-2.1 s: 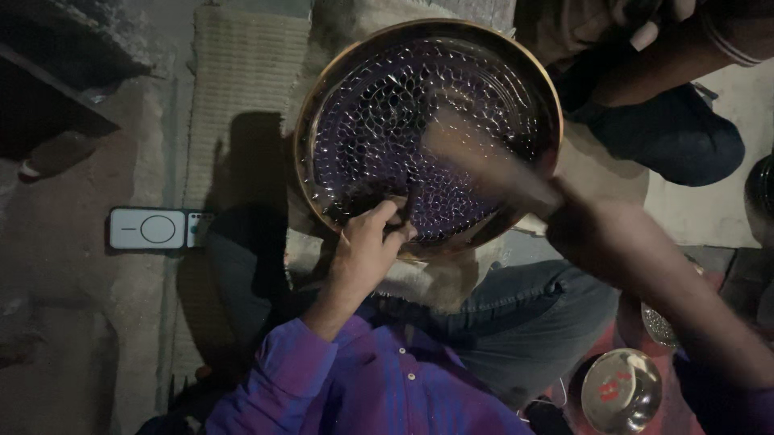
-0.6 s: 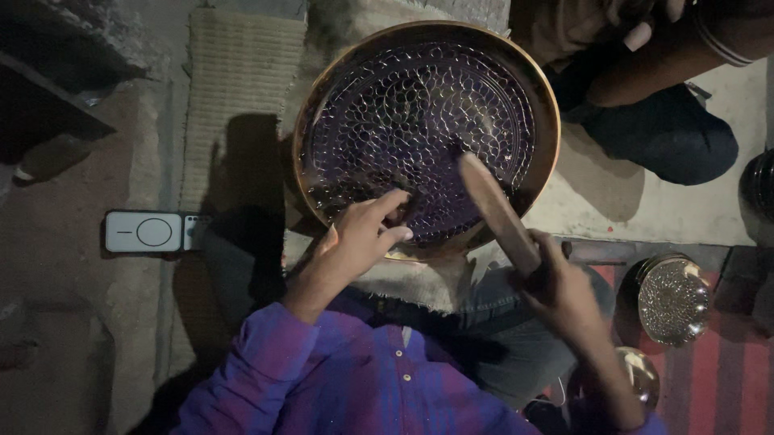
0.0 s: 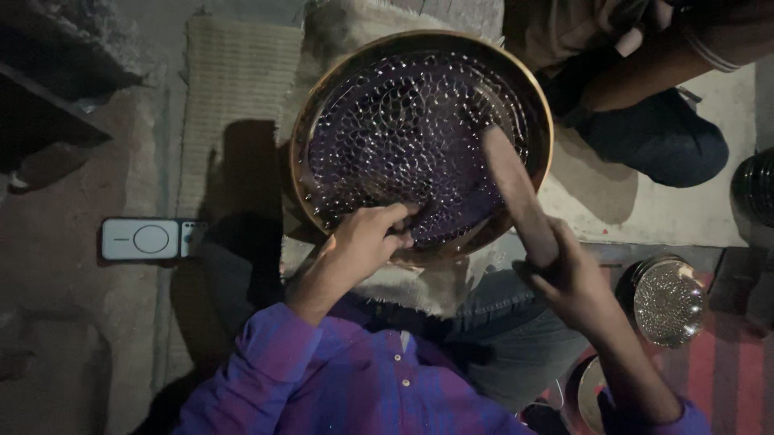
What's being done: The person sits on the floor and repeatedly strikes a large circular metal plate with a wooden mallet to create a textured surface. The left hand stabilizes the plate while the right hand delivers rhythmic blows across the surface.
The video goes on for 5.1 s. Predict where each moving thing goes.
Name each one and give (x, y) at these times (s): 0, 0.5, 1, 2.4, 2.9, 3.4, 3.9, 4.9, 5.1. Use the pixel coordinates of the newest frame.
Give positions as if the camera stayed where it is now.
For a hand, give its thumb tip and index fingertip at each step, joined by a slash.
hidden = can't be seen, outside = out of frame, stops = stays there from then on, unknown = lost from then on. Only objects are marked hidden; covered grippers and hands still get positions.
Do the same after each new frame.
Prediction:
wooden stick mallet: (524, 203) (509, 172) (494, 180) (494, 263) (467, 245) (495, 208) (486, 239) (472, 190) (474, 195)
small metal punch: (410, 217) (396, 210) (395, 209) (385, 215) (380, 223) (391, 224) (398, 224) (391, 213) (390, 217)
left hand: (405, 238)/(412, 208) (402, 233)/(394, 202) (400, 232)/(392, 202) (395, 236)/(387, 206) (387, 244)/(384, 209) (395, 245)/(393, 215) (402, 244)/(402, 215) (397, 238)/(385, 213) (397, 238)/(390, 214)
right hand: (519, 270)/(527, 225) (519, 244)/(523, 198) (523, 239)/(527, 185) (466, 300)/(502, 258) (473, 297)/(490, 251) (494, 271)/(509, 215) (502, 287)/(516, 244) (510, 239)/(506, 197) (515, 232)/(511, 204)

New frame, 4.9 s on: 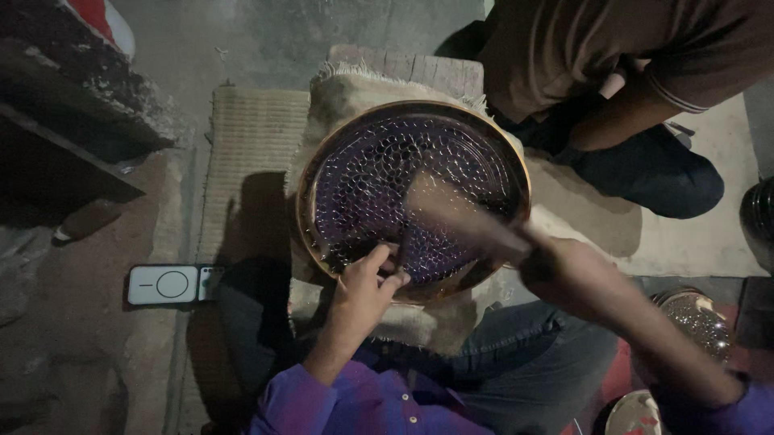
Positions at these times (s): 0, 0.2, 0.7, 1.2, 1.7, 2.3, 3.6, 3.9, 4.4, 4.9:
wooden stick mallet: (480, 227) (482, 231) (498, 243) (496, 229) (488, 201) (481, 219) (584, 214) (546, 167) (543, 156) (510, 160)
small metal punch: (402, 251) (400, 255) (412, 256) (419, 258) (406, 248) (405, 247) (439, 159) (448, 163) (421, 164) (396, 172)
left hand: (408, 277)/(396, 252) (408, 277)/(401, 253) (419, 277)/(411, 251) (418, 277)/(418, 250) (415, 271)/(404, 250) (415, 270)/(404, 254) (436, 176)/(447, 141) (441, 180)/(453, 147) (432, 179)/(427, 150) (429, 178)/(415, 173)
right hand: (522, 274)/(514, 232) (526, 267)/(520, 240) (531, 285)/(534, 248) (526, 280)/(523, 246) (520, 256)/(525, 204) (526, 238)/(514, 206) (551, 283)/(581, 242) (555, 220)/(583, 169) (587, 209)/(599, 147) (625, 198)/(590, 135)

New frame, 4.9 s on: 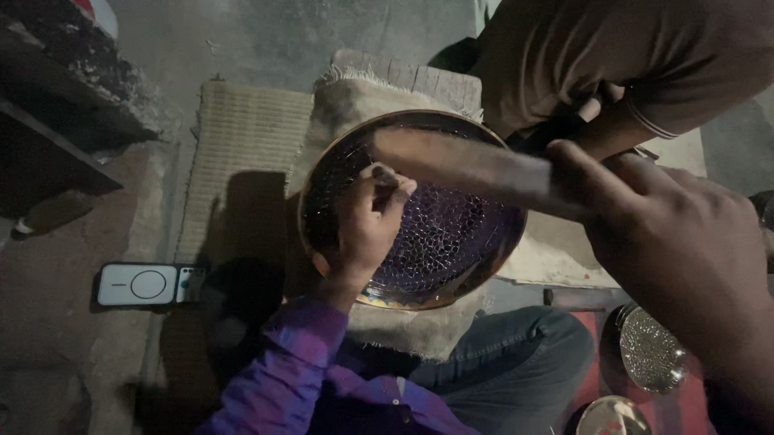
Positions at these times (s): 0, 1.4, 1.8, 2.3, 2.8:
wooden stick mallet: (496, 173) (524, 161) (546, 319) (423, 345) (407, 320)
small metal punch: (381, 179) (418, 172) (222, 278) (228, 273) (227, 271)
left hand: (413, 187)/(400, 181) (423, 190)/(415, 167) (243, 264)/(244, 260) (252, 260)/(237, 244) (248, 253)/(235, 235)
right hand: (597, 214)/(568, 154) (559, 214)/(563, 151) (521, 338)/(536, 310) (465, 309)/(468, 300) (447, 254)/(456, 260)

